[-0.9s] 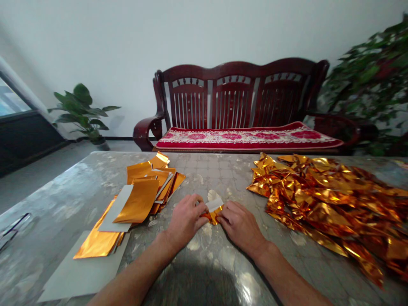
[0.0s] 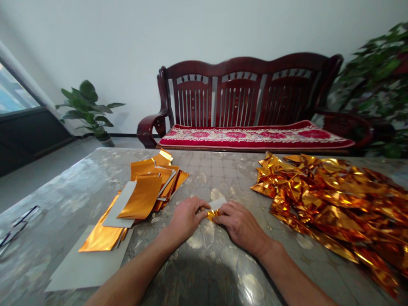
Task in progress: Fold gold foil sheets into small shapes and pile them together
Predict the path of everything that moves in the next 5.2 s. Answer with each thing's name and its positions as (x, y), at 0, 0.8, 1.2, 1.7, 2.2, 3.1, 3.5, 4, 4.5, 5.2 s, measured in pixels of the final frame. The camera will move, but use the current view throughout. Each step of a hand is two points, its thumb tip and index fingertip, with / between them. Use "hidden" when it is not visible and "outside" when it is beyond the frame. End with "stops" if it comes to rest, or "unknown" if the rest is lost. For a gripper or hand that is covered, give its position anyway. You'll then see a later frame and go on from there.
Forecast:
gold foil sheet: (214, 212) (218, 212) (216, 212) (218, 217) (218, 216) (219, 218) (219, 218) (218, 219) (212, 203) (207, 197)
left hand: (205, 212)/(209, 209) (220, 237)/(219, 217) (219, 236)/(221, 220) (214, 217)/(213, 212) (208, 213)/(211, 215) (210, 226)/(213, 224) (212, 217)/(209, 217) (212, 218)/(208, 219) (209, 208)/(210, 214) (207, 205)/(209, 207)
right hand: (218, 220)/(213, 222) (223, 213)/(218, 210) (225, 212)/(219, 193) (224, 209)/(220, 210) (225, 208)/(220, 210) (231, 211)/(220, 213) (227, 212)/(231, 213) (230, 216)/(226, 210) (230, 204)/(227, 195) (213, 211)/(211, 213)

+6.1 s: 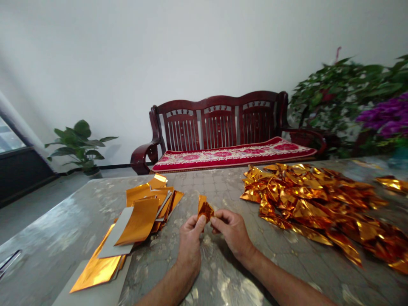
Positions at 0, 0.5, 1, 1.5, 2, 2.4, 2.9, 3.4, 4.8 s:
gold foil sheet: (205, 208) (206, 207) (208, 216) (208, 218) (209, 218) (203, 211) (203, 216) (206, 224) (211, 235)
left hand: (206, 216)/(208, 221) (207, 216)/(209, 222) (202, 219)/(205, 222) (203, 217)/(205, 220) (205, 219)/(206, 221) (197, 211)/(190, 212) (203, 211)/(201, 217) (201, 217)/(204, 222) (208, 219)/(210, 227)
right hand: (210, 217)/(213, 224) (207, 216)/(212, 221) (219, 209)/(214, 203) (217, 214)/(215, 215) (216, 216)/(214, 218) (220, 214)/(216, 208) (206, 231)/(207, 238) (215, 215)/(214, 204) (211, 215)/(210, 218)

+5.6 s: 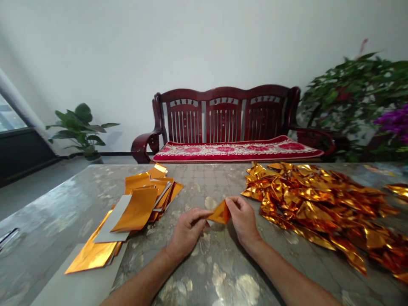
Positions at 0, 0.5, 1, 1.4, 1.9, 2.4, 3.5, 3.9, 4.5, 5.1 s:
gold foil sheet: (219, 213) (217, 213) (208, 211) (209, 212) (207, 213) (209, 210) (206, 209) (207, 210) (208, 212) (209, 213)
left hand: (206, 219)/(213, 214) (205, 218)/(207, 221) (197, 208)/(193, 202) (199, 210)/(196, 207) (197, 212)/(201, 212) (197, 213)/(201, 216) (201, 207)/(204, 206) (202, 207)/(206, 208) (205, 207)/(206, 213) (206, 209)/(207, 218)
right hand: (226, 196)/(226, 202) (224, 198)/(224, 203) (219, 204)/(219, 203) (220, 206)/(220, 210) (219, 212)/(215, 212) (220, 211)/(216, 211) (214, 206)/(208, 205) (215, 206)/(208, 205) (215, 206)/(211, 212) (216, 208)/(211, 212)

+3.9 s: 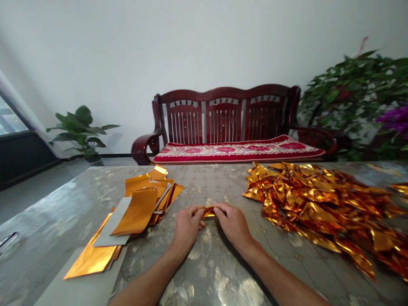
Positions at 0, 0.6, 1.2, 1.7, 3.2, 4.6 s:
left hand: (203, 209)/(207, 209) (206, 209)/(208, 215) (207, 211)/(208, 221) (206, 210)/(209, 220) (207, 209)/(209, 216) (210, 214)/(210, 222)
right hand: (216, 208)/(209, 207) (216, 208)/(212, 214) (217, 210)/(212, 214) (216, 211)/(210, 214) (213, 206)/(211, 216) (215, 210)/(212, 219)

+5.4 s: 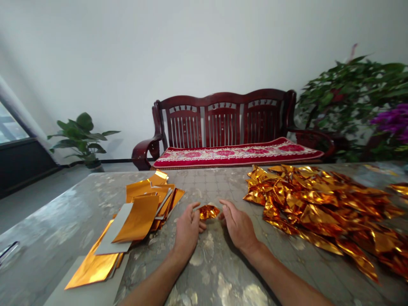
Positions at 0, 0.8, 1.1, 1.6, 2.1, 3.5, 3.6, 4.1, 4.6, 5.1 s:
gold foil sheet: (209, 212) (218, 206) (216, 214) (218, 222) (212, 213) (211, 215) (213, 216) (212, 216) (212, 216) (205, 206)
left hand: (199, 209)/(200, 204) (197, 205)/(199, 202) (204, 213)/(208, 205) (210, 219)/(212, 217) (207, 215)/(207, 218) (207, 216)/(209, 218) (207, 216)/(209, 219) (208, 219)/(209, 222) (202, 213)/(202, 216) (199, 205)/(198, 209)
right hand: (225, 206)/(218, 201) (231, 205)/(226, 199) (228, 212)/(222, 204) (228, 216)/(219, 207) (219, 212)/(214, 208) (214, 214)/(212, 214) (215, 213)/(211, 208) (212, 217)/(212, 220) (222, 208)/(212, 205) (218, 203)/(211, 199)

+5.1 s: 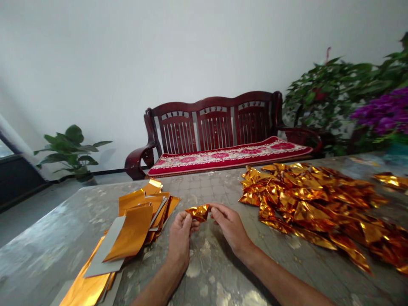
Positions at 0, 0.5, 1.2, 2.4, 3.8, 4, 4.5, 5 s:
gold foil sheet: (199, 212) (202, 214) (203, 214) (203, 222) (205, 215) (206, 215) (207, 220) (207, 224)
left hand: (193, 213)/(193, 217) (197, 215)/(197, 217) (200, 218)/(199, 220) (198, 222)/(200, 222) (195, 222)/(196, 213) (195, 220)/(198, 217) (198, 221)/(201, 217) (202, 223)/(208, 220)
right hand: (212, 208)/(205, 205) (212, 210)/(207, 206) (215, 210)/(211, 214) (208, 219)/(207, 222) (213, 213)/(210, 215) (211, 216)/(208, 215) (213, 217)/(208, 213) (211, 218)/(205, 219)

